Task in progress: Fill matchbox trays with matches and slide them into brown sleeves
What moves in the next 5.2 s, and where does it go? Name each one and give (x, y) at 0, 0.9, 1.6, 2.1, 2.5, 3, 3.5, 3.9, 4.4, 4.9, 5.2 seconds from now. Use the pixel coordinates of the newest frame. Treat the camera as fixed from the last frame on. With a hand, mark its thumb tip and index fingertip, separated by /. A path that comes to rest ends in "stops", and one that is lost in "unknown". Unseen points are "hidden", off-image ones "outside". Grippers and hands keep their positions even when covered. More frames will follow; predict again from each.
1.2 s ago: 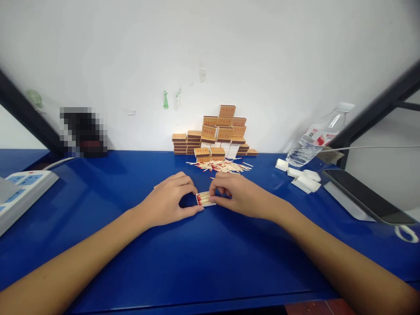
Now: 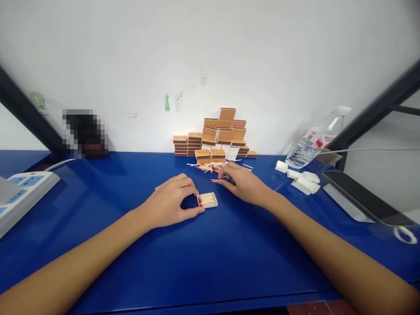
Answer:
red-tipped match: (216, 180) hidden (208, 191) (206, 197) hidden hidden hidden hidden hidden hidden hidden
red-tipped match: hidden hidden hidden hidden hidden hidden (225, 176) (222, 175) (208, 194) (206, 197) hidden
right hand: (219, 180)/(220, 181) (216, 187)/(215, 189) (215, 188)/(216, 192) (212, 198)/(214, 201) (228, 173)/(229, 176) (229, 173)/(229, 175) (228, 171)/(231, 175) (224, 175)/(229, 179) (212, 192)/(215, 197) (211, 197)/(212, 200) (211, 197)/(211, 201)

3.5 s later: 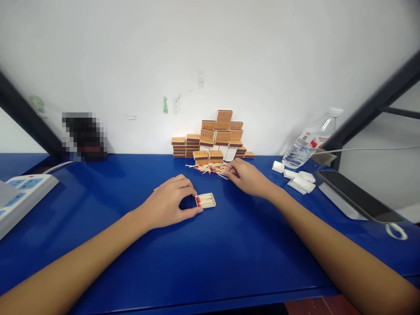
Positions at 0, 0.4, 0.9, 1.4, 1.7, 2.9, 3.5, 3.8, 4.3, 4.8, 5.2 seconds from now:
red-tipped match: (222, 177) (220, 176) (206, 194) (204, 197) hidden hidden hidden hidden hidden hidden hidden
red-tipped match: hidden hidden hidden hidden hidden hidden (219, 173) (216, 173) (212, 183) (204, 199) hidden
right hand: (226, 172)/(229, 176) (222, 176)/(227, 180) (210, 193)/(213, 198) (209, 197)/(210, 201) (209, 198)/(209, 201) (212, 197)/(210, 200) (224, 175)/(224, 175) (221, 174)/(222, 175) (217, 181)/(221, 185) (210, 200)/(214, 202) (211, 194)/(212, 197)

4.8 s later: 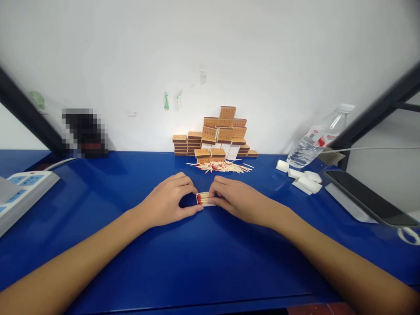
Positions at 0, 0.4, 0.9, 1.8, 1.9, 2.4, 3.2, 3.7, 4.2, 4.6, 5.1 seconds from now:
white matchbox tray: (205, 199) (207, 200) (205, 199) (205, 201) (205, 200) (205, 201) (205, 201) (206, 201) (205, 200) (206, 196) (208, 190)
brown matchbox sleeve: hidden hidden hidden hidden hidden hidden hidden hidden hidden (166, 188) (183, 183)
left hand: (203, 208)/(198, 199) (203, 208)/(199, 199) (203, 208)/(199, 199) (203, 208)/(199, 200) (204, 209)/(199, 200) (203, 208)/(199, 199) (204, 208)/(200, 200) (203, 209)/(199, 199) (201, 208)/(198, 192) (166, 202)/(161, 186) (178, 192)/(176, 184)
right hand: (212, 199)/(215, 202) (213, 193)/(214, 196) (206, 197)/(209, 194) (206, 198)/(206, 199) (207, 199)/(206, 201) (206, 197)/(212, 200) (206, 198)/(209, 199) (207, 197)/(207, 199) (208, 210)/(205, 191) (211, 205)/(213, 195) (212, 201)/(203, 195)

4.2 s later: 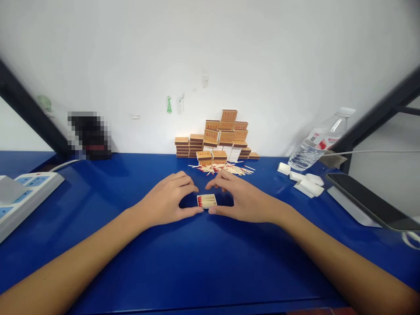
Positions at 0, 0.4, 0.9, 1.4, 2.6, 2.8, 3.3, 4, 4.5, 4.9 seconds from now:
white matchbox tray: (207, 201) (208, 197) (210, 191) (210, 190) (211, 184) (212, 183) hidden hidden hidden hidden
brown matchbox sleeve: hidden (168, 189) (185, 185) (189, 185) (194, 185) (197, 184) (201, 174) (175, 136) (183, 133) (183, 134)
left hand: (203, 209)/(200, 193) (168, 203)/(164, 187) (180, 193)/(178, 185) (185, 193)/(185, 185) (188, 190)/(193, 180) (190, 191)/(193, 182) (196, 181)/(197, 166) (172, 138)/(168, 135) (180, 138)/(176, 135) (172, 141)/(167, 136)
right hand: (210, 211)/(207, 193) (213, 206)/(215, 196) (214, 202)/(205, 196) (215, 198)/(209, 186) (214, 191)/(211, 181) (213, 189)/(211, 181) (202, 194)/(202, 165) (219, 179)/(213, 172) (220, 180)/(215, 180) (234, 167)/(230, 169)

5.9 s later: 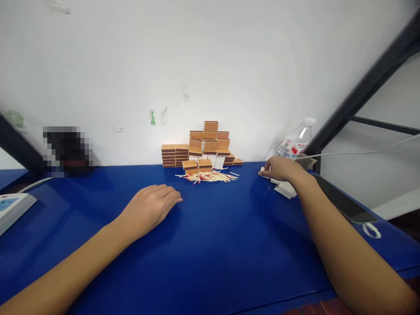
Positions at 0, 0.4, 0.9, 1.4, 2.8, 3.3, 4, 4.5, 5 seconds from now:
white matchbox tray: (263, 171) (224, 182) (211, 208) (196, 214) stops
small bunch of matches: hidden hidden hidden hidden (217, 176) (212, 181) (194, 198) (195, 198) (194, 205)
red-tipped match: hidden hidden hidden hidden hidden hidden (193, 200) (193, 196) (183, 194)
left hand: (181, 201)/(178, 202) (177, 200)/(175, 201) (184, 210)/(182, 200) (201, 239)/(192, 214) (192, 222)/(192, 210) (191, 219)/(191, 210) (195, 210)/(188, 199) (193, 206)/(191, 206) (179, 200)/(179, 203)
right hand: (261, 175)/(267, 175) (229, 191)/(231, 191) (223, 195)/(218, 195) (212, 233)/(202, 231) (220, 178)/(222, 178) (215, 182)/(217, 184) (194, 202)/(198, 204) (194, 201)/(197, 202) (195, 206)/(199, 207)

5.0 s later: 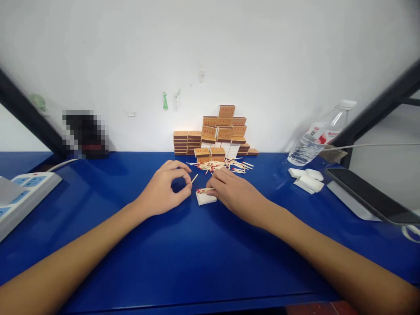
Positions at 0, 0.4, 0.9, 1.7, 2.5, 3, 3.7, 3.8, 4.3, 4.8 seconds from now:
small bunch of matches: (205, 190) (208, 195) (208, 195) (207, 195) (207, 195) (206, 194) (206, 197) (206, 197) (204, 199) (206, 202)
red-tipped match: (194, 179) (201, 186) (206, 186) (214, 177) (209, 191) hidden hidden hidden hidden hidden
left hand: (190, 185)/(190, 187) (196, 191)/(196, 194) (199, 196)/(199, 192) (199, 197)/(198, 196) (205, 204)/(203, 194) (205, 204)/(203, 194) (205, 205)/(203, 195) (205, 205)/(202, 195) (205, 207)/(202, 200) (204, 209)/(203, 201)
right hand: (206, 191)/(210, 193) (211, 187)/(210, 185) (211, 183)/(212, 188) (213, 187)/(216, 191) (215, 191)/(215, 195) (214, 196)/(213, 195) (210, 194)/(211, 196) (209, 197)/(212, 197) (207, 202)/(211, 203) (213, 201)/(214, 206)

